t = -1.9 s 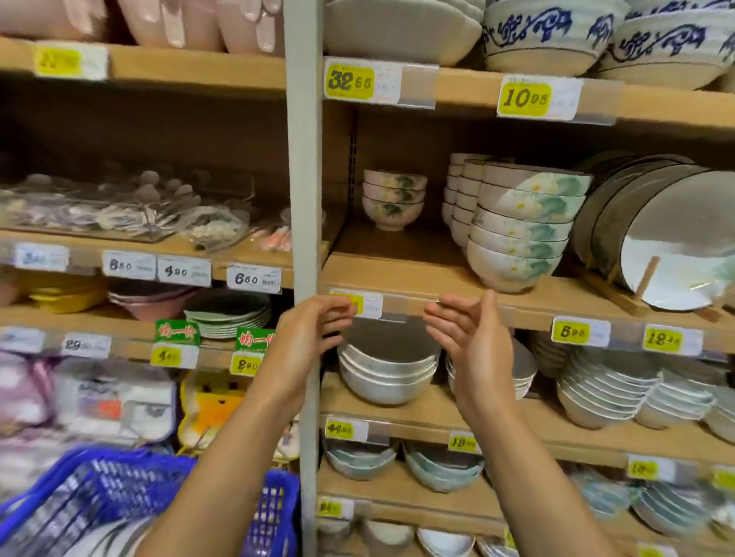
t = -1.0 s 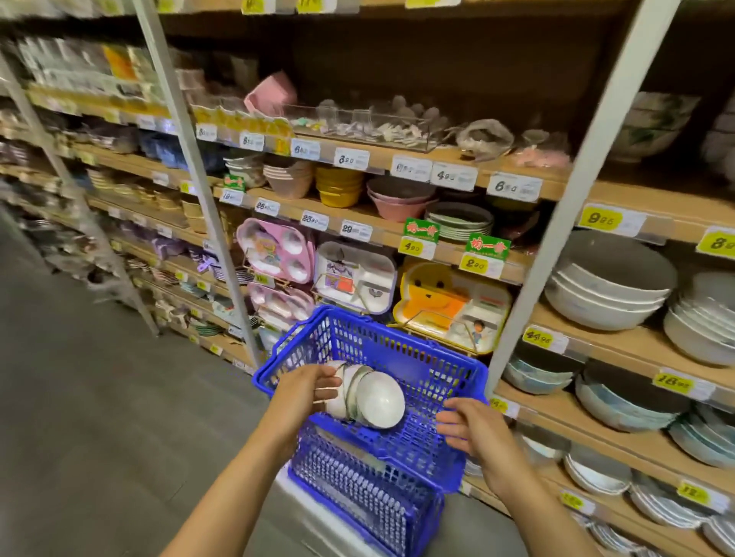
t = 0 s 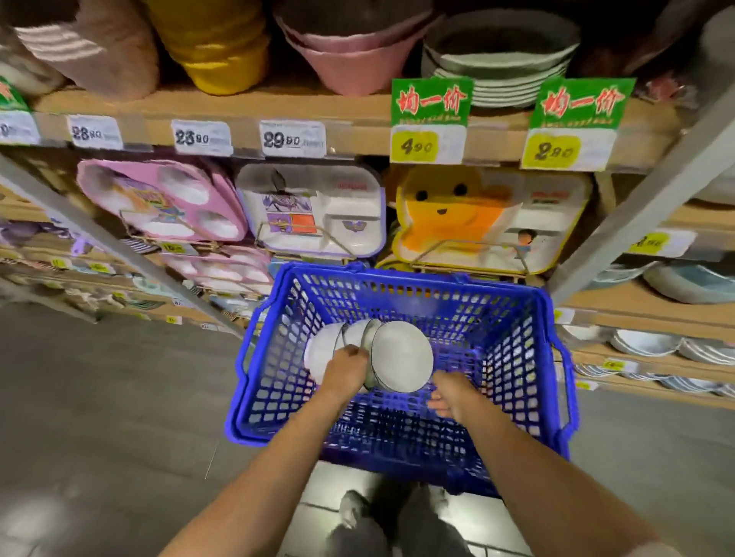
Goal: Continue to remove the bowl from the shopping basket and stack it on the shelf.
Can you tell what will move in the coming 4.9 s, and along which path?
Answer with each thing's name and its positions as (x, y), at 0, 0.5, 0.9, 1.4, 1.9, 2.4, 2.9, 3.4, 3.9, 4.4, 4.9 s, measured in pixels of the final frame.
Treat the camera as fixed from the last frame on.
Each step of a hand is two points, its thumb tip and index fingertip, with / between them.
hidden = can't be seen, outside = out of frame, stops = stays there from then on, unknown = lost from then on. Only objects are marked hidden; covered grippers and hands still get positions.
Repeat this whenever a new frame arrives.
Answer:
white bowl with green floral print: (402, 356) (403, 359) (412, 351) (437, 324) (633, 237) outside outside outside outside outside outside
left hand: (365, 359)/(371, 368) (370, 371)/(375, 375) (364, 347)/(373, 351) (426, 288)/(418, 294) (576, 198)/(594, 183) unknown
right hand: (428, 376)/(433, 382) (405, 389)/(413, 386) (443, 374)/(442, 370) (476, 319)/(469, 311) outside unknown

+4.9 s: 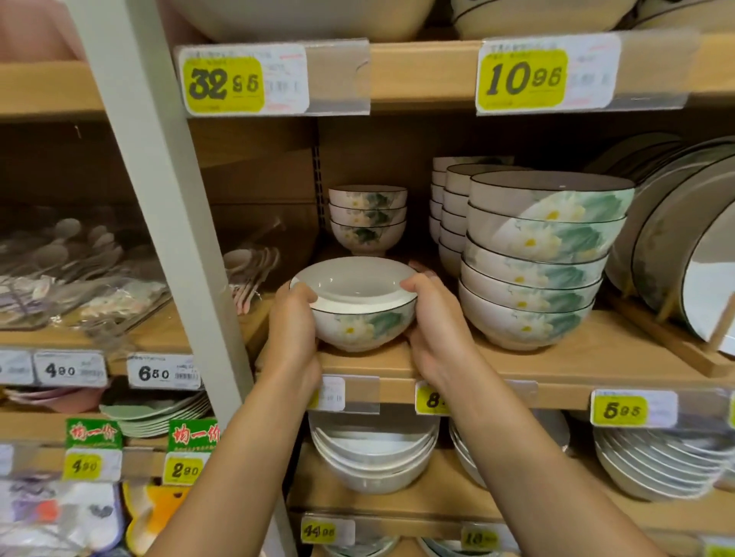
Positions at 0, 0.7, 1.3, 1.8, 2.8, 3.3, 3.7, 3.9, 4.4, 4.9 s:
white bowl with green floral print: (356, 303) (360, 303) (361, 304) (361, 300) (360, 262) (366, 257) stops
left hand: (318, 298)/(321, 277) (328, 326)/(320, 291) (308, 338)/(299, 289) (312, 320)/(307, 283) (326, 273)/(333, 261) (266, 361)/(302, 344) outside outside outside outside
right hand: (399, 288)/(395, 271) (382, 329)/(419, 281) (392, 327)/(420, 284) (381, 315)/(407, 280) (392, 290)/(385, 289) (398, 343)/(391, 309) outside outside outside outside

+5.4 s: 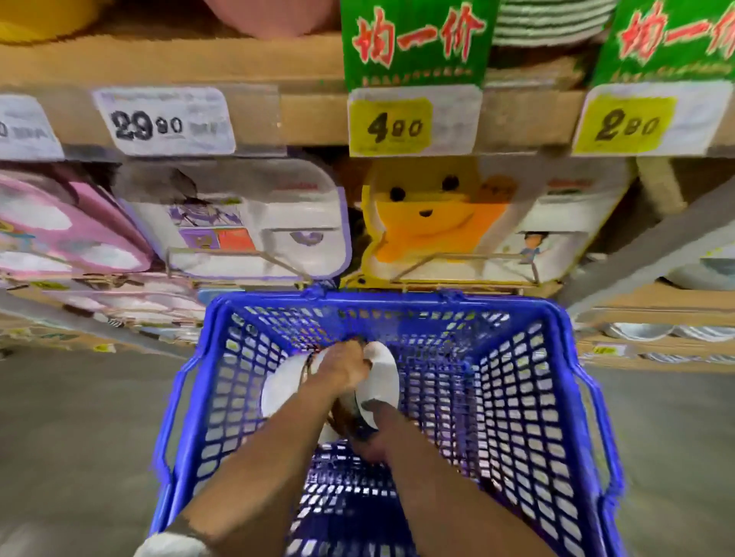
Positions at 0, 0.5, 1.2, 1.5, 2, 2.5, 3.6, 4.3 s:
white bowl with green floral print: (377, 381) (381, 385) (470, 354) (672, 375) hidden hidden hidden hidden
left hand: (366, 359)/(361, 350) (361, 380)/(353, 345) (418, 353)/(446, 311) (647, 365)/(662, 306) unknown
right hand: (355, 410)/(347, 412) (383, 424)/(378, 420) (567, 402)/(529, 336) outside unknown

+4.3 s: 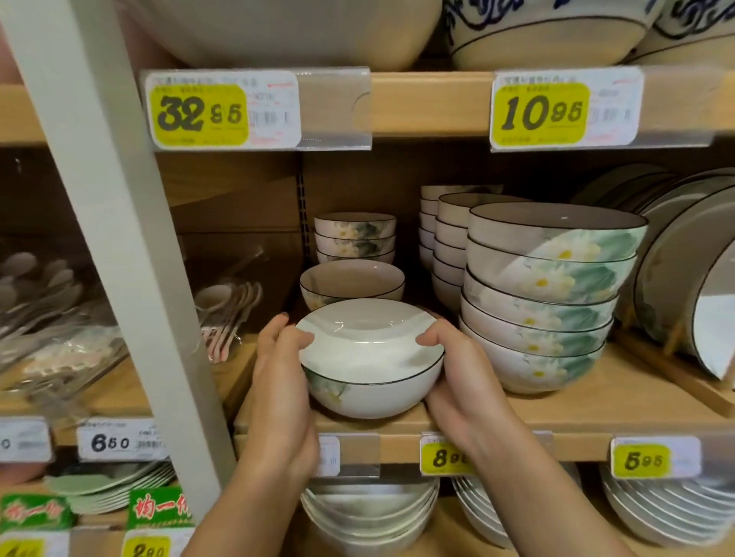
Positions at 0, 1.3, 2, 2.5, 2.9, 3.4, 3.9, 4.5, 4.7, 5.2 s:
white bowl with green floral print: (370, 357) (364, 357) (358, 357) (354, 358) (348, 336) (346, 255) (358, 256) (359, 271) stops
left hand: (312, 337)/(305, 307) (275, 334)/(282, 317) (291, 337)/(287, 307) (280, 343)/(284, 314) (264, 333)/(257, 290) (276, 229)/(285, 240) (293, 230)/(297, 239) (297, 244)/(305, 252) (297, 249)/(301, 254) (265, 301)/(327, 301)
right hand: (416, 350)/(396, 324) (427, 327)/(408, 321) (400, 329)/(407, 315) (413, 323)/(390, 317) (368, 404)/(386, 306) (339, 277)/(370, 252) (352, 270)/(383, 237) (356, 288)/(381, 262) (352, 289)/(381, 262) (388, 298)/(387, 281)

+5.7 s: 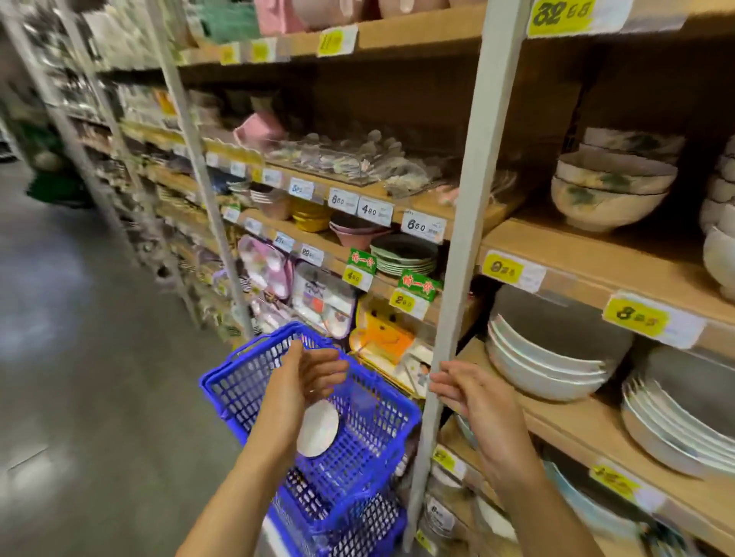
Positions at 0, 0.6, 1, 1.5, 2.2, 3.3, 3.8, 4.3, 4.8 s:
white bowl with green floral print: (317, 427) (317, 427) (317, 427) (317, 427) (315, 430) (365, 355) (491, 392) (586, 280) (589, 236)
left hand: (297, 338)/(340, 356) (172, 378)/(193, 397) (230, 370)/(243, 386) (289, 380)/(286, 387) (313, 404)/(323, 403) (336, 340)/(358, 327) (442, 360)/(468, 345) (532, 232)/(555, 216) (549, 204)/(562, 190)
right hand: (452, 372)/(436, 369) (298, 439)/(296, 442) (314, 441)/(308, 444) (312, 439)/(309, 446) (301, 437)/(299, 445) (382, 364)/(391, 341) (553, 426)/(548, 373) (661, 290)/(662, 269) (647, 232)/(640, 214)

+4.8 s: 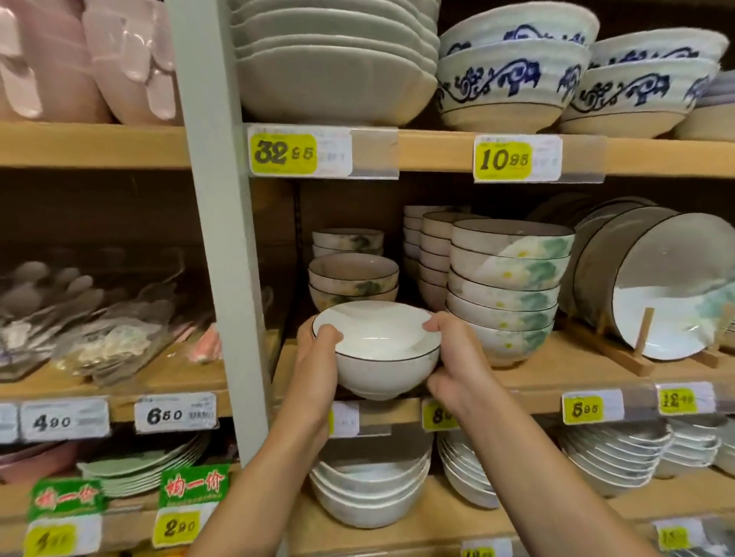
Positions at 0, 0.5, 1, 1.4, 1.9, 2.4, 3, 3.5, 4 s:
white bowl with green floral print: (378, 348) (369, 343) (372, 340) (367, 256) (354, 244) (356, 261) stops
left hand: (335, 333)/(336, 309) (315, 324)/(328, 314) (322, 332)/(326, 317) (316, 243)/(316, 239) (311, 214)/(319, 220) (308, 238)/(316, 245) (314, 257)/(320, 257) (281, 504)/(334, 473) unknown
right hand: (420, 333)/(406, 316) (413, 315)/(406, 299) (423, 328)/(419, 310) (433, 232)/(415, 229) (397, 227)/(390, 225) (395, 245)/(385, 246) (411, 242)/(405, 249) (481, 399)/(438, 425) outside

